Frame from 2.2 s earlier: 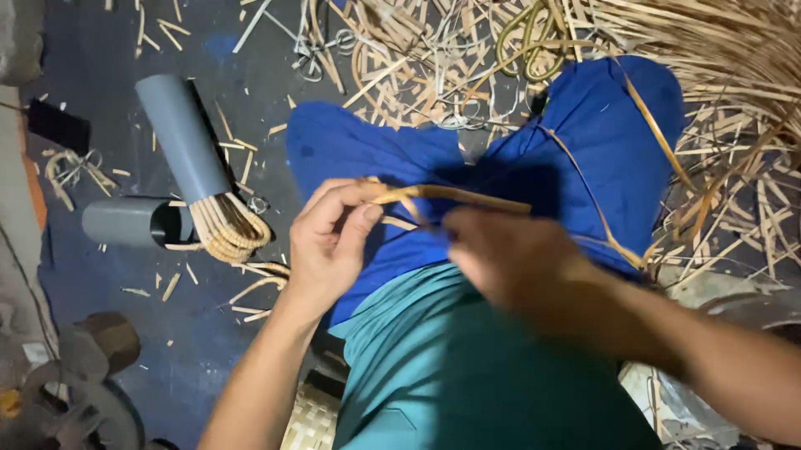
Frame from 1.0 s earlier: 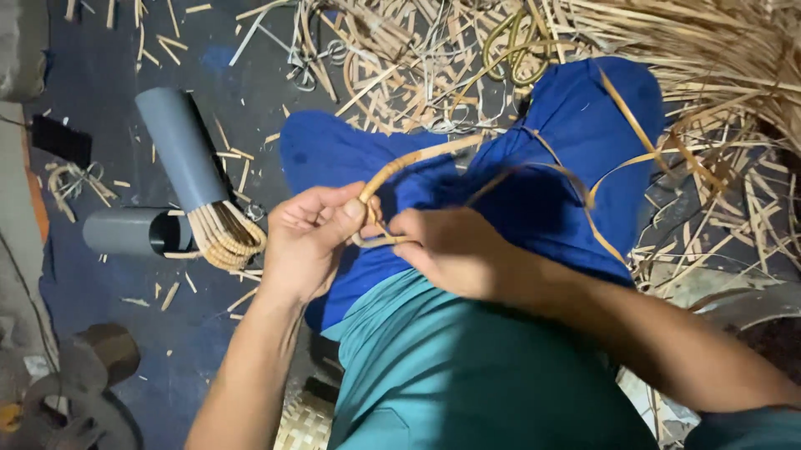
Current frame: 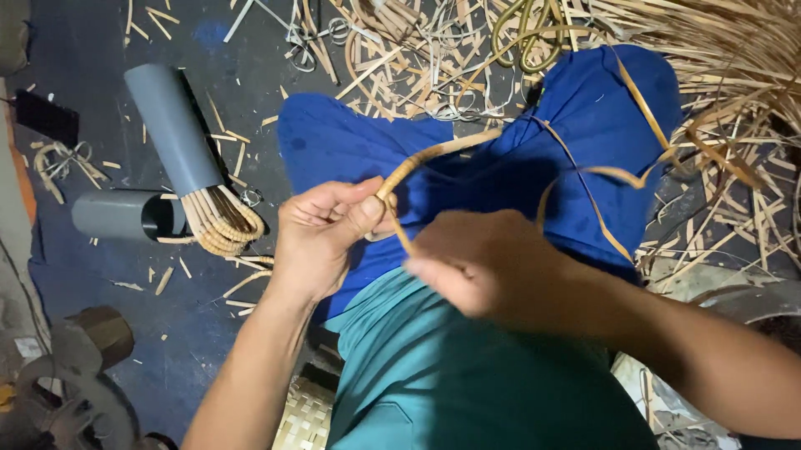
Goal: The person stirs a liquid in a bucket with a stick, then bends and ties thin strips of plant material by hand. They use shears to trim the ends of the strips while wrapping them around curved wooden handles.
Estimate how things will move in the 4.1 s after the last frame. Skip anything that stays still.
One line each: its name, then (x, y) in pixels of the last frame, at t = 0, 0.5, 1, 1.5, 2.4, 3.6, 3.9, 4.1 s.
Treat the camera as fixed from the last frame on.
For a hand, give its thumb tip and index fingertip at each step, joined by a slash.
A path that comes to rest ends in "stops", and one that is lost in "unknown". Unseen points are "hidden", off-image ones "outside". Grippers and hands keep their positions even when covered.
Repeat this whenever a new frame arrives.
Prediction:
U-shaped rattan handle: (382, 193) (375, 200) (376, 195) (380, 192) (412, 207) (424, 207) (398, 199) (397, 209)
long thin binding strip: (582, 171) (580, 153) (555, 185) (555, 187) (603, 157) (610, 144) (435, 181) (616, 107)
left hand: (372, 203)/(378, 186) (365, 212)/(372, 195) (368, 201)/(378, 185) (374, 196)/(380, 181) (402, 218)/(398, 204) (410, 220)/(411, 201) (392, 204)/(394, 190) (389, 211)/(392, 199)
right hand: (418, 268)/(432, 260) (436, 251)/(427, 239) (443, 275)/(406, 249) (425, 265)/(416, 248) (387, 159)/(399, 149) (391, 179)/(427, 193) (450, 200)/(442, 158) (470, 162)/(473, 160)

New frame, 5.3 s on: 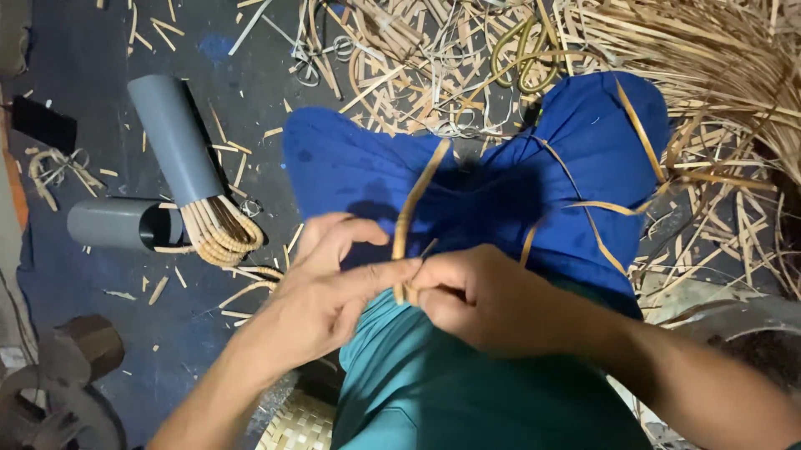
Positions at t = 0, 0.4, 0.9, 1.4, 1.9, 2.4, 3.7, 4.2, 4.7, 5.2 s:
U-shaped rattan handle: (399, 256) (381, 265) (319, 212) (316, 215) (306, 220) (358, 169) (339, 157) (394, 193) (356, 168) (352, 152)
long thin binding strip: (582, 205) (603, 235) (604, 198) (623, 216) (608, 244) (589, 198) (603, 221) (389, 182) (647, 187) (601, 143)
left hand: (377, 290)/(408, 268) (358, 286)/(360, 263) (320, 227)/(290, 233) (323, 234)/(291, 230) (304, 239)/(295, 219) (316, 193)/(338, 166) (315, 187)/(317, 152) (369, 212)/(382, 183) (333, 194)/(327, 162) (329, 181)/(335, 152)
right hand: (427, 298)/(422, 306) (412, 326)/(409, 307) (395, 229)/(391, 220) (384, 210)/(380, 197) (365, 264)/(361, 238) (402, 207)/(389, 221) (382, 198)/(373, 188) (401, 190)/(381, 158) (394, 205)/(376, 174) (398, 184)/(387, 165)

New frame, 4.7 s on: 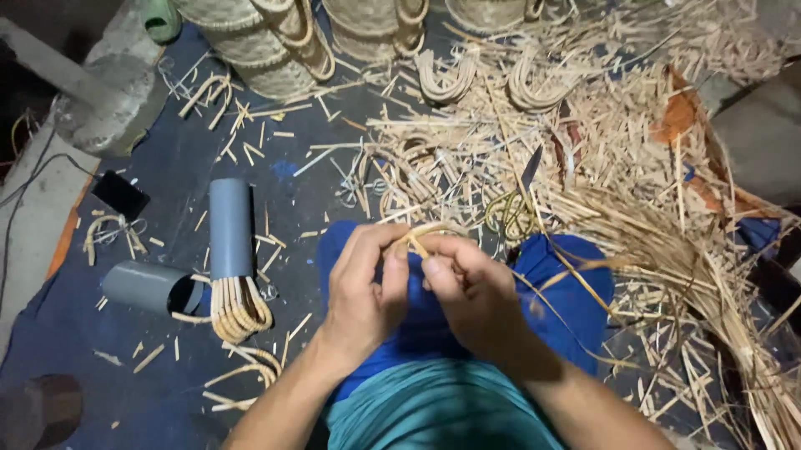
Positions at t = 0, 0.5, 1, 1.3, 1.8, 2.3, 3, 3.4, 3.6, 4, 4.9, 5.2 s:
U-shaped rattan handle: (416, 233) (407, 230) (398, 256) (408, 236) (410, 250) (408, 249) (420, 268) (408, 254) (404, 243) (414, 265) (419, 266) (406, 265)
long thin binding strip: (569, 271) (550, 264) (555, 211) (548, 248) (536, 231) (563, 255) (570, 275) (572, 256) (558, 282) (554, 279) (571, 296) (543, 225)
left hand: (397, 245)/(400, 226) (388, 243)/(396, 228) (406, 257)/(404, 244) (396, 245)/(396, 234) (394, 253)/(405, 244) (403, 256)/(408, 240) (402, 267)/(414, 260) (408, 259)/(409, 247) (397, 251)/(401, 237) (403, 265)/(413, 258) (408, 261)/(415, 257) (410, 270)/(410, 266)
right hand: (428, 263)/(420, 243) (418, 267)/(412, 254) (440, 252)/(427, 231) (428, 275)/(420, 260) (424, 260)/(418, 260) (423, 275)/(421, 255) (428, 249)/(424, 246) (440, 278)/(437, 272) (424, 289)/(419, 294) (427, 262)/(422, 262) (435, 265)/(432, 269) (430, 260)/(430, 248)

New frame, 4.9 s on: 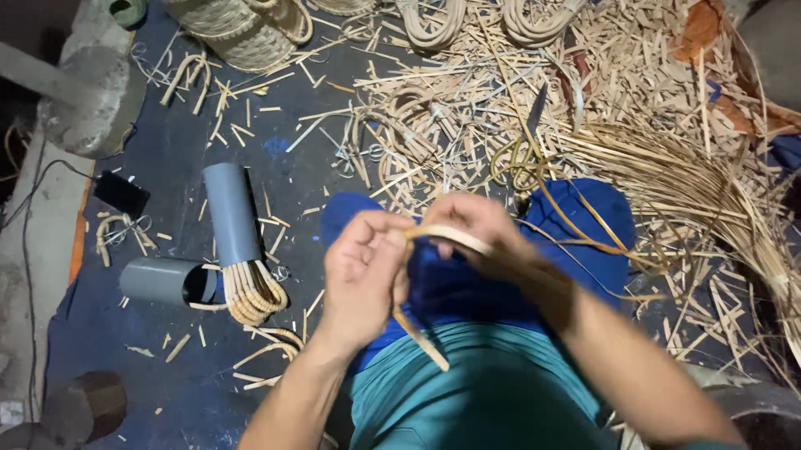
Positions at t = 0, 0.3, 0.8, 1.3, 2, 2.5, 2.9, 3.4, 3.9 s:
U-shaped rattan handle: (408, 235) (395, 235) (386, 223) (384, 242) (392, 249) (380, 218) (388, 251) (398, 226) (386, 240)
long thin binding strip: (582, 243) (539, 169) (576, 277) (535, 145) (425, 215) (576, 312) (410, 214) (419, 238) (420, 239)
left hand: (394, 231)/(403, 225) (399, 240)/(400, 236) (384, 229)/(392, 216) (397, 241)/(397, 232) (415, 242)/(417, 234) (387, 217)/(393, 203) (396, 236)/(403, 232) (401, 222)/(406, 202) (385, 214)/(395, 201)
right hand: (429, 230)/(427, 233) (416, 228)/(414, 214) (414, 256)/(404, 254) (431, 235)/(419, 213) (438, 199)/(435, 194) (420, 266)/(412, 262) (425, 194)/(425, 182) (433, 271)/(435, 259) (428, 251)/(423, 253)

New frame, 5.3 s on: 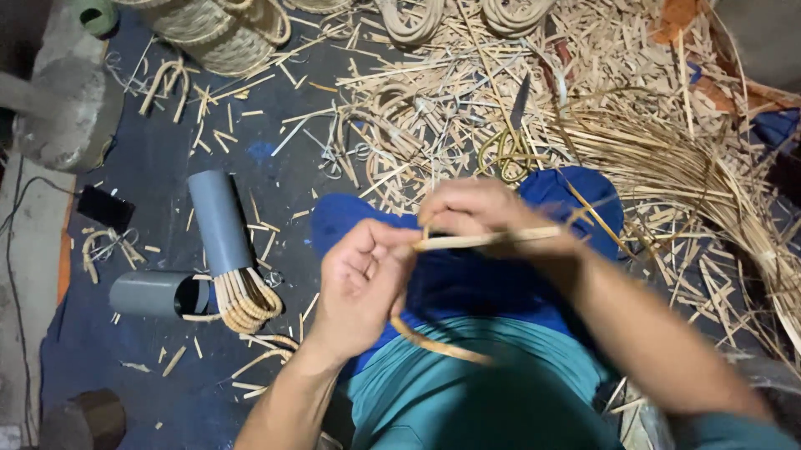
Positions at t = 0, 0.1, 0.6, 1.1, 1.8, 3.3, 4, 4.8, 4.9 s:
U-shaped rattan handle: (398, 275) (381, 269) (366, 244) (369, 254) (354, 249) (372, 252) (381, 243) (385, 271) (384, 284)
long thin binding strip: (578, 215) (417, 225) (533, 241) (540, 243) (522, 209) (540, 224) (548, 229) (570, 186) (573, 195)
left hand: (401, 245)/(411, 238) (406, 249)/(411, 243) (386, 236)/(382, 229) (387, 241)/(387, 219) (367, 228)/(372, 215) (404, 250)/(406, 243) (405, 228)/(401, 221) (417, 278)/(416, 262) (416, 290)/(414, 277)
right hand: (428, 230)/(423, 223) (430, 217)/(428, 210) (414, 282)/(406, 260) (426, 252)/(416, 245) (422, 287)/(426, 276) (430, 246)/(416, 234) (440, 218)/(420, 214) (434, 244)/(429, 229) (435, 248)/(428, 227)

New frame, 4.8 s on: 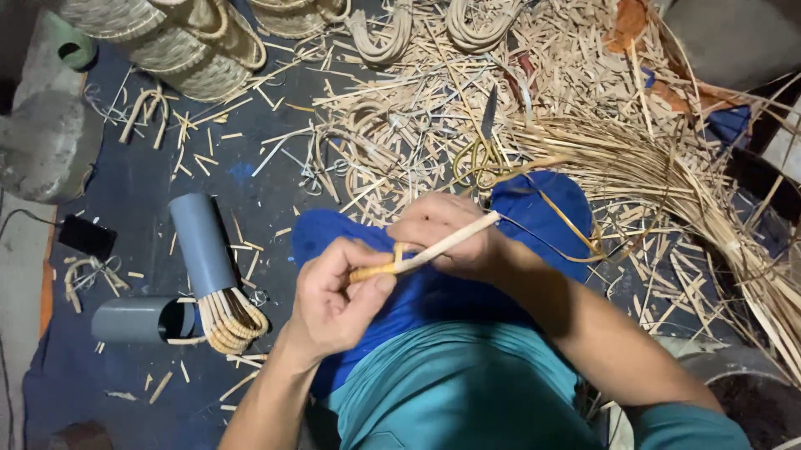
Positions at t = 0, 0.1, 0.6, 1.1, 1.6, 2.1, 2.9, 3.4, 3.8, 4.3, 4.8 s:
U-shaped rattan handle: (357, 275) (355, 287) (371, 337) (338, 276) (343, 267) (339, 261) (325, 250) (293, 269) (309, 296) (323, 302) (324, 303)
long thin binding strip: (526, 188) (527, 195) (484, 165) (554, 219) (543, 231) (528, 225) (517, 232) (453, 239) (408, 205) (413, 182) (391, 191)
left hand: (387, 280)/(387, 265) (387, 292)/(384, 280) (399, 323)/(400, 317) (384, 274)/(382, 252) (381, 251)/(375, 239) (376, 269)/(368, 256) (333, 245)/(334, 232) (307, 255)/(308, 242) (327, 265)/(332, 262) (339, 278)/(344, 273) (347, 274)/(354, 270)
right hand: (404, 248)/(398, 232) (404, 251)/(395, 229) (414, 274)/(401, 262) (409, 295)/(409, 288) (408, 248)/(396, 240) (426, 245)/(415, 236) (383, 253)/(384, 258) (443, 170)/(444, 175) (503, 178)/(526, 177) (494, 165)/(503, 164) (503, 171)/(523, 164)

